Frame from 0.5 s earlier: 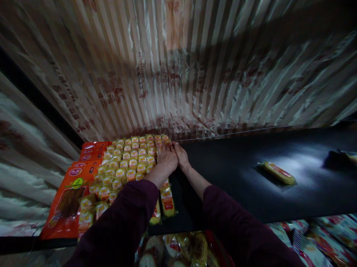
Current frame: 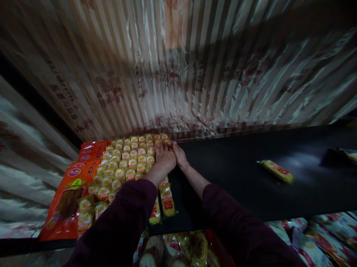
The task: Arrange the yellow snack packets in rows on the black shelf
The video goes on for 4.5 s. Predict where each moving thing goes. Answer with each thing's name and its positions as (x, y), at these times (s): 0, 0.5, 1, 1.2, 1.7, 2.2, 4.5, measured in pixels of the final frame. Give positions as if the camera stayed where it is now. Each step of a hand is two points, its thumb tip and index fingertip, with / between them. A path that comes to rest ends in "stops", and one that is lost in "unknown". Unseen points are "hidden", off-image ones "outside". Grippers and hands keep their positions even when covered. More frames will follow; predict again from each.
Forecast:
left hand: (172, 155)/(171, 148) (172, 154)/(171, 148) (171, 152)/(171, 149) (170, 153)/(171, 149) (170, 152)/(171, 149) (173, 164)/(175, 155) (146, 234)/(143, 230)

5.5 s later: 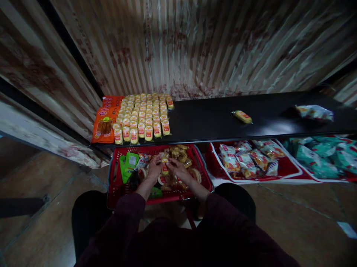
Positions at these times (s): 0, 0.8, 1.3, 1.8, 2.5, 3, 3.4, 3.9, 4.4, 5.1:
yellow snack packet with red label: (165, 159) (166, 165) (164, 162) (167, 160) (169, 160) (173, 158) (174, 153) (178, 144) (178, 143) (176, 148)
left hand: (164, 164)/(161, 156) (164, 159)/(163, 158) (162, 155)/(159, 156) (167, 161)/(164, 160) (170, 163)/(168, 158) (174, 165)/(171, 157) (174, 160)/(172, 153) (177, 154)/(175, 144) (176, 152)/(175, 142) (177, 154)/(174, 151)
right hand: (166, 164)/(165, 160) (169, 159)/(167, 159) (169, 168)/(167, 163) (169, 169)/(168, 163) (172, 163)/(169, 162) (177, 161)/(175, 158) (177, 159)/(174, 153) (181, 150)/(179, 144) (182, 148)/(181, 142) (183, 152)/(179, 147)

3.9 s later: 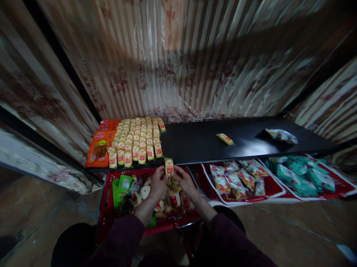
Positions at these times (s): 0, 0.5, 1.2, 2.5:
left hand: (168, 177)/(167, 167) (168, 175)/(167, 164) (169, 178)/(166, 174) (170, 171)/(170, 167)

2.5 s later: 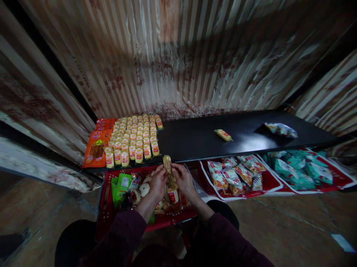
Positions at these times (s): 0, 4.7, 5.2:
yellow snack packet with red label: (167, 165) (160, 127) (160, 128)
right hand: (174, 169)/(171, 165) (163, 132)/(160, 127) unknown

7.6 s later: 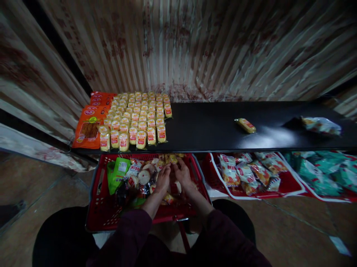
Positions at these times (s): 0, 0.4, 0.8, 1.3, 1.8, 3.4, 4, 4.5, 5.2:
yellow snack packet with red label: (172, 160) (170, 163) (168, 166) (165, 167) (166, 165) (166, 164) (163, 163) (160, 164) (160, 166)
left hand: (168, 167)/(172, 163) (163, 170)/(164, 165) (162, 169)/(162, 166) (159, 169)/(159, 166) (164, 173)/(162, 170) (162, 171)/(162, 166) (165, 169)/(164, 166) (165, 169)/(164, 166) (163, 172)/(162, 169)
right hand: (174, 163)/(174, 157) (176, 161)/(175, 156) (174, 163)/(174, 159) (171, 166)/(171, 160) (169, 166)/(169, 162) unknown

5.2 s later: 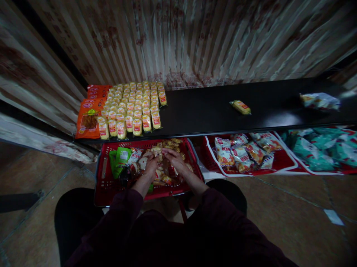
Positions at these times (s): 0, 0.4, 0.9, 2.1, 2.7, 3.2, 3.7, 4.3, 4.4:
yellow snack packet with red label: (157, 151) (157, 153) (159, 155) (161, 151) (165, 155) (168, 150) (173, 144) (175, 123) (174, 122)
left hand: (160, 156)/(160, 154) (159, 156)/(159, 155) (158, 157)/(158, 155) (158, 154)/(159, 152) (167, 161)/(166, 154) unknown
right hand: (164, 154)/(161, 151) (164, 154)/(162, 150) (163, 155)/(160, 152) (163, 156)/(163, 152) (170, 159)/(168, 156) unknown

